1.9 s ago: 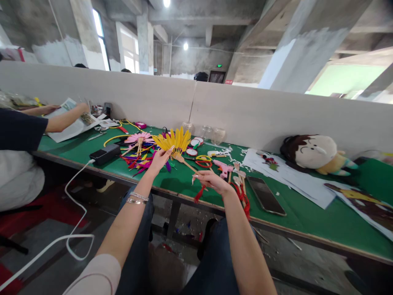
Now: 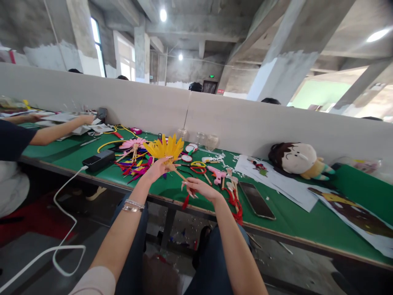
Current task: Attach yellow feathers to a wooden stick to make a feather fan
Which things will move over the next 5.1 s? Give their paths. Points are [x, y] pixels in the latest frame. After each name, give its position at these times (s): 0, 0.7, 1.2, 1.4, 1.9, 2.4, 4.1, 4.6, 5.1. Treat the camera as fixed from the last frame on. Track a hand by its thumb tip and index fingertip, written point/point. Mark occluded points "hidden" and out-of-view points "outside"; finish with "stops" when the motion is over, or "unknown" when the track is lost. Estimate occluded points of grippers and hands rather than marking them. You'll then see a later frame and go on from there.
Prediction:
yellow feather fan with wooden handle and red tassel: [168, 157] [169, 154] [163, 147] [159, 146] [159, 153] [170, 147] [169, 154] [178, 159] [176, 159]
left hand: [169, 158]/[175, 156] [177, 166]/[179, 166] [171, 157]/[172, 155] [168, 156]/[167, 154] [160, 153]/[162, 153] [163, 154]/[167, 152] [174, 170]/[171, 169] [179, 174]/[173, 175] [176, 170]/[173, 174]
right hand: [185, 183]/[184, 187] [185, 179]/[182, 192] [176, 200]/[179, 214] [174, 201]/[182, 216] [186, 191]/[203, 205] [230, 180]/[230, 182] unknown

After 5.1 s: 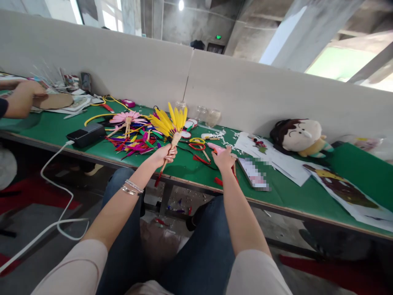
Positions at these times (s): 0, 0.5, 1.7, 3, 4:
pink hot glue gun: [217, 148] [225, 144] [217, 150] stops
left hand: [175, 145]/[171, 150] [173, 142]/[172, 147] [171, 141]/[178, 147] [177, 144]/[183, 151] [183, 151]/[184, 151]
right hand: [212, 152]/[228, 147] [222, 145]/[234, 149] [260, 178]/[263, 179] [252, 181]/[264, 180] [258, 173]/[259, 180]

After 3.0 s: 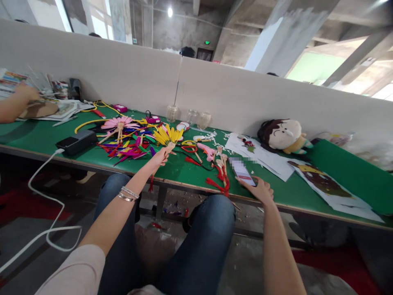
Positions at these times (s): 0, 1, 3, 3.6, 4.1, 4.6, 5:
left hand: [169, 147]/[175, 154] [175, 154]/[176, 154] [172, 155]/[176, 157] [173, 155]/[177, 157] [174, 155]/[177, 157] stops
right hand: [241, 179]/[252, 178] [247, 171]/[248, 178] unknown

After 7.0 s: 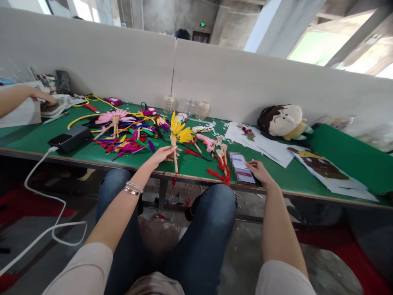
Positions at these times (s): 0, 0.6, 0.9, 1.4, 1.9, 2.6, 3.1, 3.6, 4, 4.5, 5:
pink hot glue gun: [207, 143] [207, 143] [207, 143] [207, 143] [204, 138] [210, 139] [215, 124] [210, 127] [205, 130] [200, 133] [194, 135]
right hand: [244, 163]/[249, 163] [244, 167]/[249, 166] [236, 174]/[256, 165] [239, 172]/[257, 162] [200, 143]/[207, 139] [209, 144]/[218, 137] [210, 132]/[210, 134] unknown

